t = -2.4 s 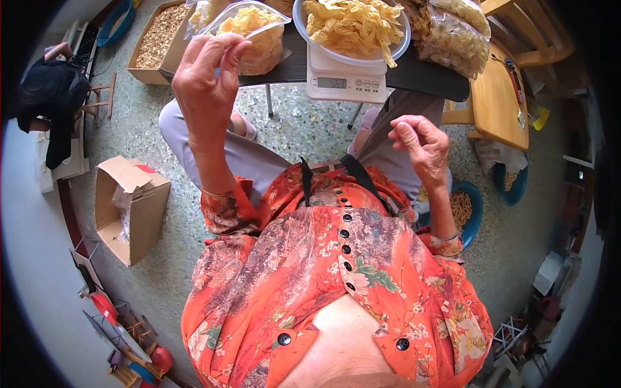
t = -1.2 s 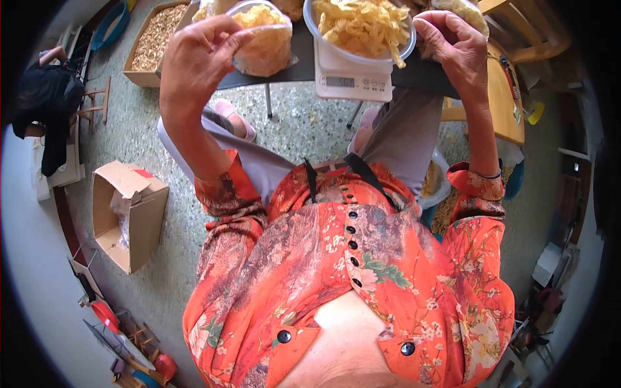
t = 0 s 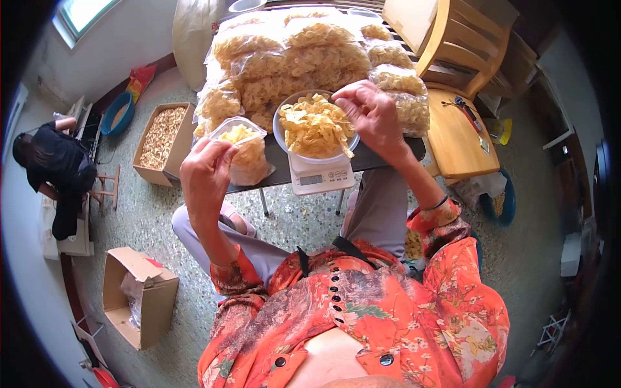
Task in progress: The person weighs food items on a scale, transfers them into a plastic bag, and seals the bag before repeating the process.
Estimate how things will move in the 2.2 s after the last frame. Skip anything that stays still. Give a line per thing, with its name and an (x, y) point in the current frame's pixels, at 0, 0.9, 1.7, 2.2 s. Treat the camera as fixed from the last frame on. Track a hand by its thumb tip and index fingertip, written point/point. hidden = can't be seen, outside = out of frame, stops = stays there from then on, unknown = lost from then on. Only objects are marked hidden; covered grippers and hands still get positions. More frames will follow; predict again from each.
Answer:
clear zip bag of dried yellow strips: (244, 153) (355, 159) (401, 156) (391, 169)
left hand: (234, 150)/(229, 149) (342, 133)/(335, 129) (421, 162)/(400, 128) (382, 150)/(372, 145)
right hand: (338, 103)/(338, 98) (369, 241)/(348, 164) (419, 184)/(393, 153) (417, 180)/(392, 156)

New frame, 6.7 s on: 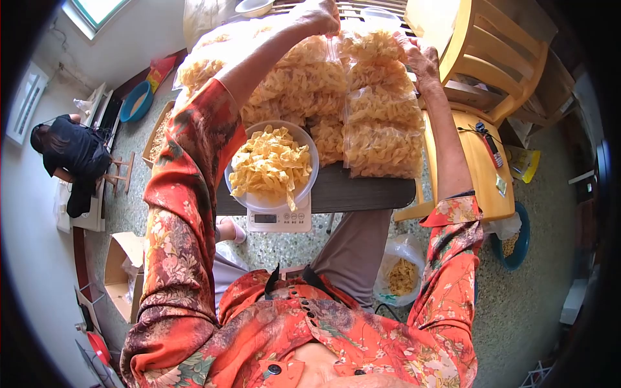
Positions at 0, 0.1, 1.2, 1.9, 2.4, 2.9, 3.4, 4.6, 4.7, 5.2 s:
clear zip bag of dried yellow strips: (371, 44) (372, 44) (379, 78) (384, 83) (388, 103) (386, 115) (391, 60) (393, 46) (395, 49) (398, 75)
left hand: (331, 28)/(335, 21) (333, 36)/(334, 33) (358, 58)/(360, 52) (351, 67)/(355, 60) (349, 87)/(353, 78) (358, 100)/(353, 81) (365, 48)/(358, 37) (392, 34)/(380, 28) (398, 36)/(385, 28) (389, 63)/(389, 57)
right hand: (397, 37)/(398, 45) (397, 34)/(398, 43) (433, 80)/(426, 63) (430, 72)/(430, 59) (422, 94)/(420, 88) (422, 107)/(423, 102) (425, 53)/(427, 54) (423, 52)/(422, 49) (420, 55)/(425, 47) (412, 69)/(405, 63)

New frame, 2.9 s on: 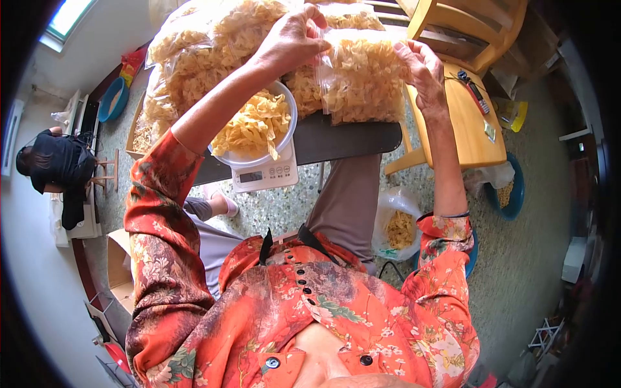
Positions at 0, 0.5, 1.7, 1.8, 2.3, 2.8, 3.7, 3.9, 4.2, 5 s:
clear zip bag of dried yellow strips: (361, 56) (360, 5) outside outside (369, 16) (374, 23) (365, 49) (363, 54) (360, 57) (362, 47)
left hand: (330, 43)/(323, 27) outside outside outside (357, 3)/(357, 0) outside (349, 35)/(354, 40) (351, 56)/(344, 58) (354, 44)/(348, 48) (345, 16)/(339, 24)
right hand: (397, 44)/(398, 42) outside outside outside (382, 9)/(376, 6) (395, 11)/(379, 0) (388, 41)/(383, 29) (400, 48)/(394, 36) (416, 39)/(410, 35) (388, 34)/(388, 38)

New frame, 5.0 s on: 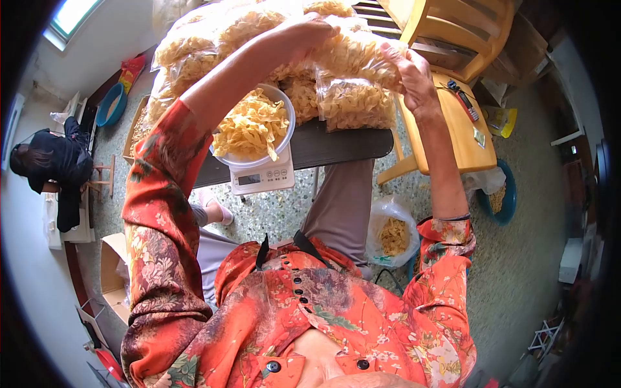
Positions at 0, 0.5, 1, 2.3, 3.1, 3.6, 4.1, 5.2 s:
clear zip bag of dried yellow strips: (357, 56) (349, 5) (345, 9) (344, 12) (352, 7) (344, 11) stops
left hand: (342, 27)/(336, 34) outside outside (324, 28)/outside (359, 9)/outside outside outside (240, 213)/(236, 210)
right hand: (382, 43)/(382, 47) outside/(374, 2) (364, 1)/(368, 5) (366, 9)/(368, 10) outside/(379, 3) (429, 21)/(411, 21) (399, 94)/(387, 92) (301, 202)/(299, 202)

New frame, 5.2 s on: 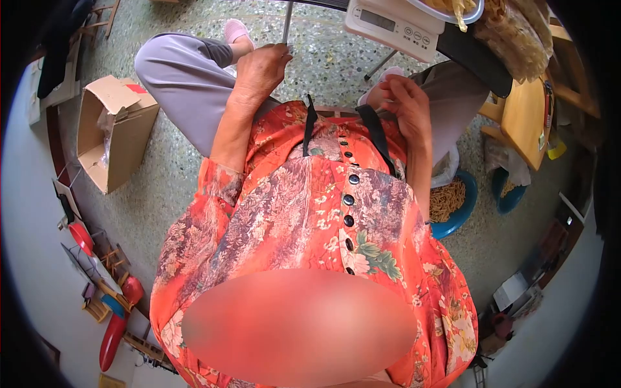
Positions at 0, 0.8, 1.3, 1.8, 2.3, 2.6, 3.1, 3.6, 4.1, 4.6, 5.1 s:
left hand: (292, 58)/(285, 52) (242, 17)/(233, 15) (238, 5)/outside (239, 3)/outside (252, 7)/outside (282, 24)/(264, 17) (321, 47)/(306, 36) (347, 55)/(336, 43) (348, 55)/(341, 42) (355, 52)/(346, 40) (357, 51)/(348, 38)
right hand: (393, 81)/(386, 78) (351, 74)/(351, 71) (353, 72)/(355, 71) (324, 67)/(322, 64) (315, 70)/(321, 67) (317, 88)/(319, 88) (332, 96)/(321, 98) (495, 102)/(482, 95) (503, 32)/(509, 29) (523, 49)/(518, 48) (555, 68)/(550, 73)

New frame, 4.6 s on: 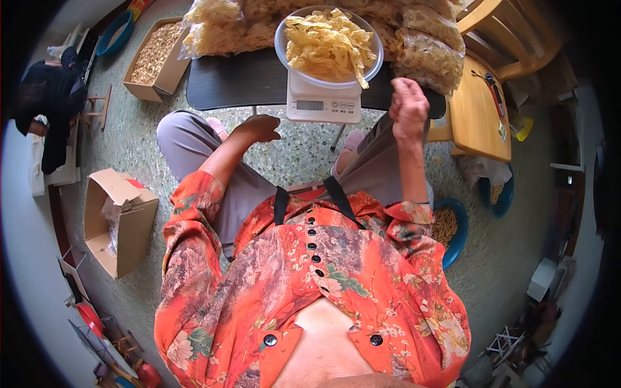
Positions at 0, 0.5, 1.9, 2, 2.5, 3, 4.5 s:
pinch of dried yellow strips: hidden hidden hidden hidden hidden (289, 26) (423, 41)
left hand: (278, 139)/(272, 130) (279, 138)/(273, 128) (304, 209)/(308, 193) (290, 183)/(314, 160) (70, 74)/(112, 27) (112, 19)/outside (110, 22)/(144, 1)
right hand: (397, 81)/(393, 84) (415, 82)/(407, 92) (376, 8)/(364, 12) (367, 8)/(355, 16) (344, 17)/(345, 18) (285, 26)/(295, 17) (428, 15)/(424, 13)

